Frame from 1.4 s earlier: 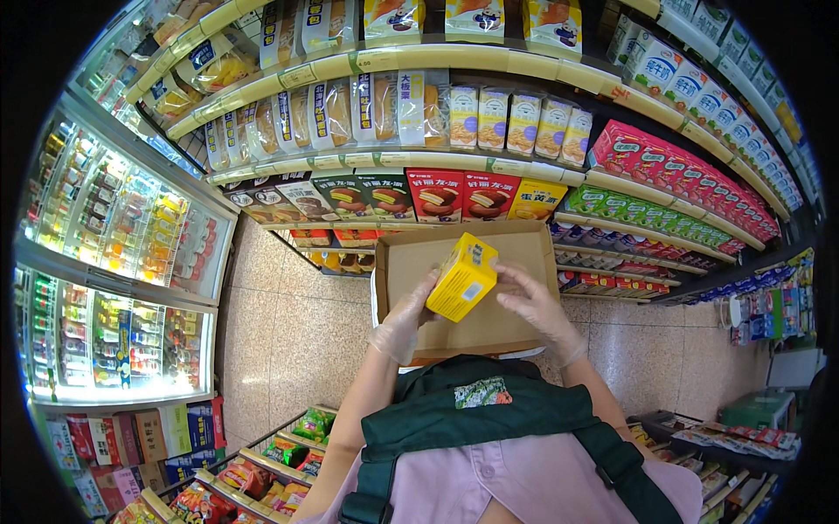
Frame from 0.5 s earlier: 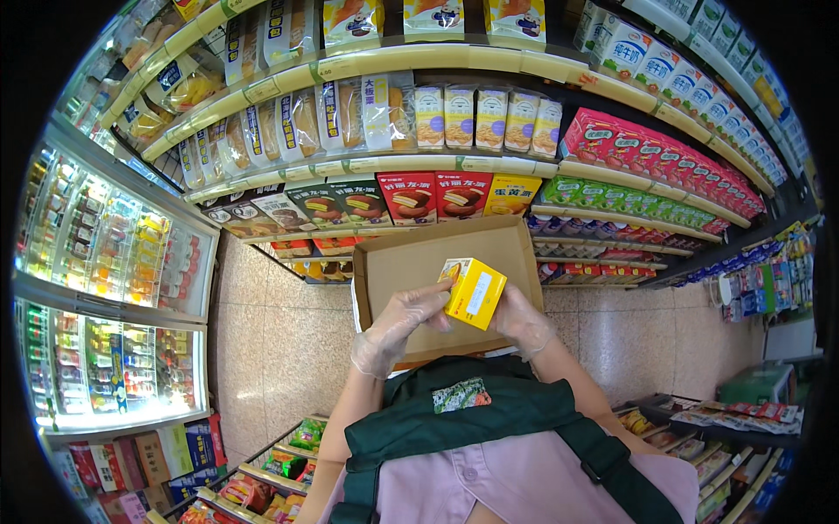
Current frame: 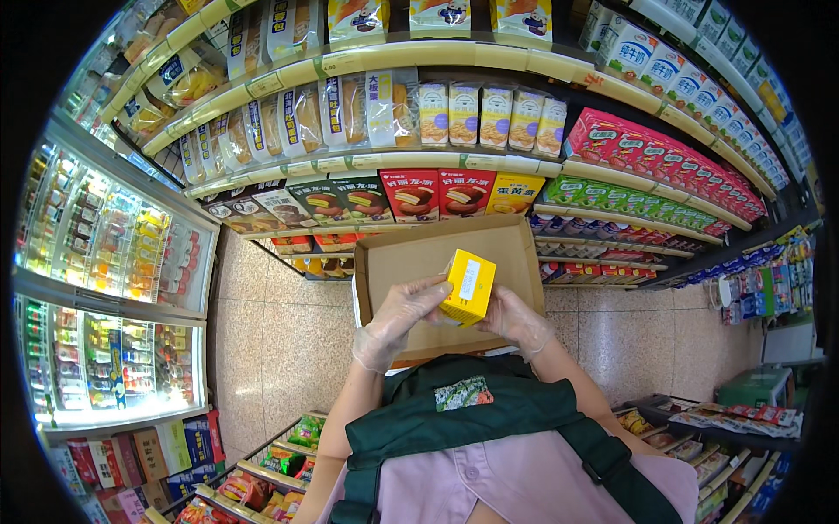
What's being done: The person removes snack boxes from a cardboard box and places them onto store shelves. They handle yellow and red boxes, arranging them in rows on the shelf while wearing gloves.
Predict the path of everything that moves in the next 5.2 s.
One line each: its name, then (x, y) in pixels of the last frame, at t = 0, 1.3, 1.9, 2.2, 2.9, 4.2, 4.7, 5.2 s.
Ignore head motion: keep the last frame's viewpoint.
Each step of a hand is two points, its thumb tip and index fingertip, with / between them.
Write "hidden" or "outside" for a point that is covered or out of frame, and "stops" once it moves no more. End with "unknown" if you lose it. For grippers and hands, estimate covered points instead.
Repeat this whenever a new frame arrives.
left hand: (449, 286)/(451, 283) (418, 273)/(435, 274) (422, 281)/(439, 277) (429, 284)/(444, 276) (443, 294)/(437, 278) (443, 295)/(446, 282) (436, 298)/(438, 280) (411, 290)/(421, 277)
right hand: (486, 276)/(462, 285) (495, 265)/(480, 285) (497, 257)/(481, 274) (499, 254)/(482, 269) (499, 254)/(481, 268) (502, 255)/(485, 268) (500, 254)/(482, 268) (487, 257)/(469, 269)

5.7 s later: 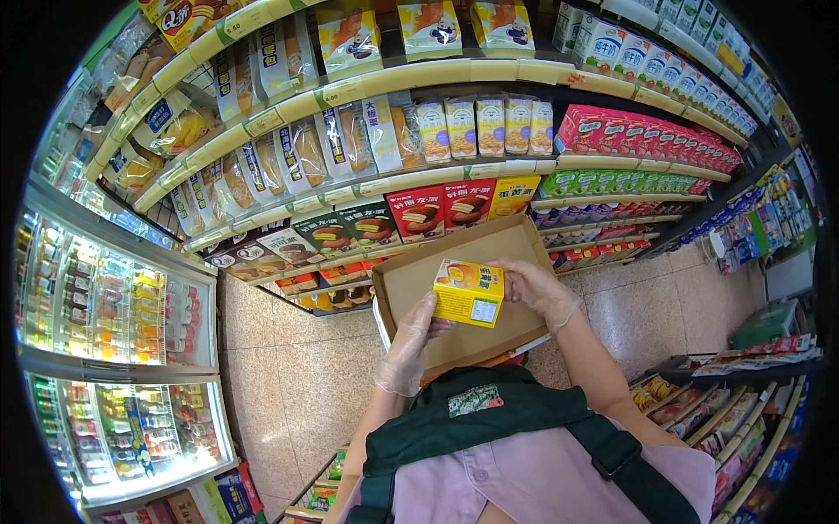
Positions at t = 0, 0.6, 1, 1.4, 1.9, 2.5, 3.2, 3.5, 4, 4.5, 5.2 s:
yellow egg-yolk pie box: (468, 292) (461, 290) (465, 286) (462, 288) (470, 281) (467, 274) (466, 286) (467, 286) (480, 284) (483, 278) (472, 289)
left hand: (430, 294)/(445, 293) (417, 289)/(454, 297) (425, 283)/(474, 290) (436, 282)/(482, 297) (431, 289)/(479, 305) (445, 288)/(464, 316) (470, 310)/(471, 339) (475, 315)/(467, 334) (490, 312)/(486, 325) (495, 305)/(492, 321) (487, 316)/(487, 329)
right hand: (502, 258)/(483, 269) (509, 242)/(488, 244) (494, 301)/(472, 246) (486, 298)/(471, 239) (490, 261)/(481, 255) (496, 253)/(477, 270) (490, 257)/(469, 268) (490, 257)/(469, 265) (501, 260)/(478, 264) (500, 248)/(476, 257) (482, 257)/(462, 271)

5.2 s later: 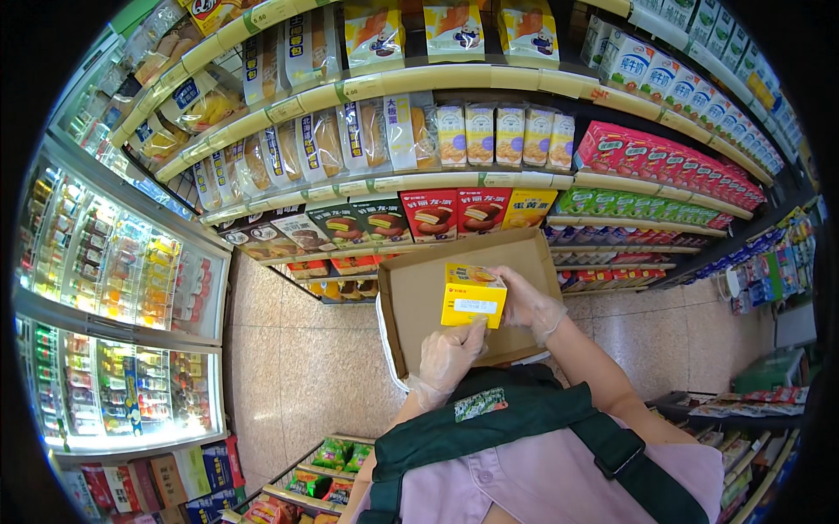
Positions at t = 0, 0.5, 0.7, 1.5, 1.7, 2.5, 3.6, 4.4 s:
left hand: (482, 325)/(482, 338) (484, 325)/(485, 339) (484, 326)/(485, 340) (491, 329)/(486, 342) (491, 329)/(487, 343) (499, 329)/(494, 340) (497, 330)/(493, 338) (488, 324)/(486, 332)

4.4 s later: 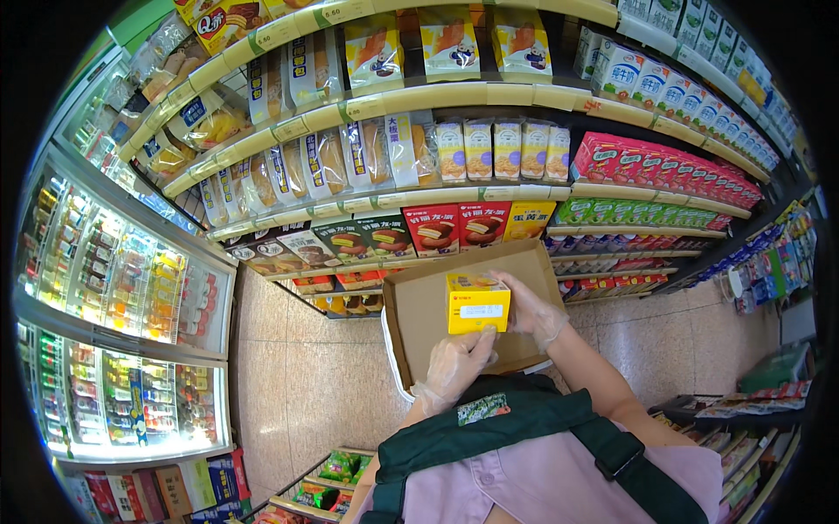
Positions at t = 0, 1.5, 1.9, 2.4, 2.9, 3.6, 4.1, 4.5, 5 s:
yellow egg-yolk pie box: (478, 304) (470, 69) (444, 22) outside hidden hidden outside outside outside
left hand: (491, 334)/(490, 343) (433, 135)/(393, 22) outside outside unknown
right hand: (493, 271)/(473, 287) (528, 133)/(529, 44) (515, 12)/(494, 13) outside unknown

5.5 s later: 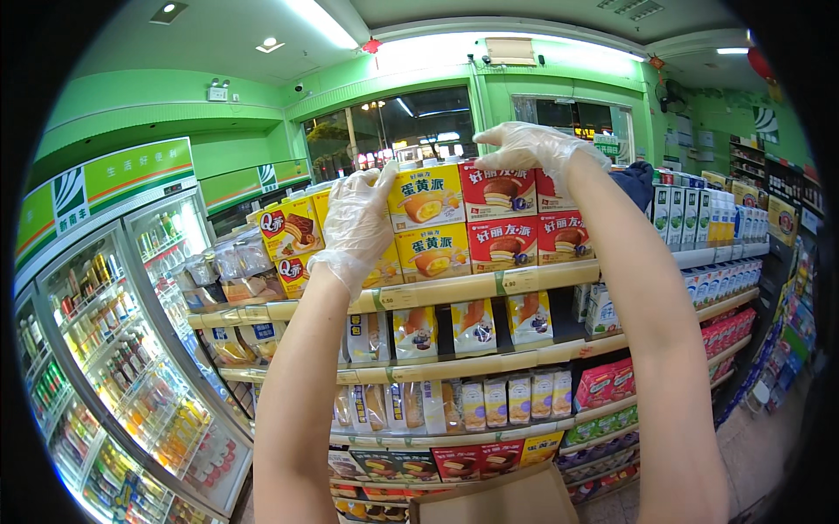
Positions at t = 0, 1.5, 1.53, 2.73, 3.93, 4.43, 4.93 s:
red chocolate pie box: (498, 189) (500, 487) (485, 497) (493, 511) (489, 513) (491, 503) (498, 512)
left hand: (373, 207)/(395, 165) (497, 500)/(482, 475) (497, 504)/(479, 480) (449, 509)/(468, 505) (470, 515)/(455, 498) outside/(462, 493) (470, 511)/(476, 510)
right hand: (474, 167)/(481, 139) (458, 467)/(456, 438) (461, 468)/(459, 441) (508, 479)/(494, 491) (505, 500)/(491, 480) (513, 511)/(497, 467) (511, 492)/(504, 486)

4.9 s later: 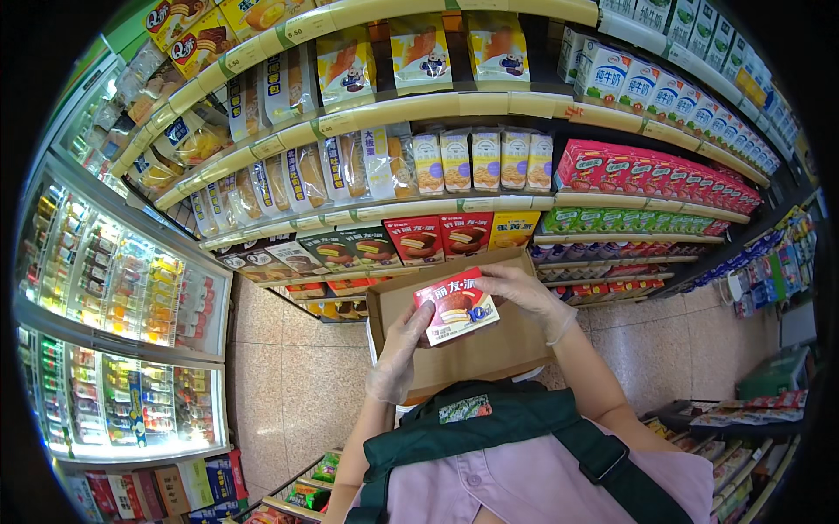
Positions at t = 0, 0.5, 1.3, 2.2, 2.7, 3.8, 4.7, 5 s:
red chocolate pie box: (456, 307) (455, 318) (453, 325) (453, 325) (453, 325) (435, 280) (436, 296) (436, 296)
red chocolate pie box: outside outside outside hidden (503, 239) (468, 276) (489, 287) (489, 287)
left hand: (427, 303)/(436, 302) (421, 306)/(446, 321) (431, 314)/(406, 279) unknown
right hand: (476, 281)/(469, 273) (476, 279)/(482, 311) (467, 272)/(462, 253) unknown

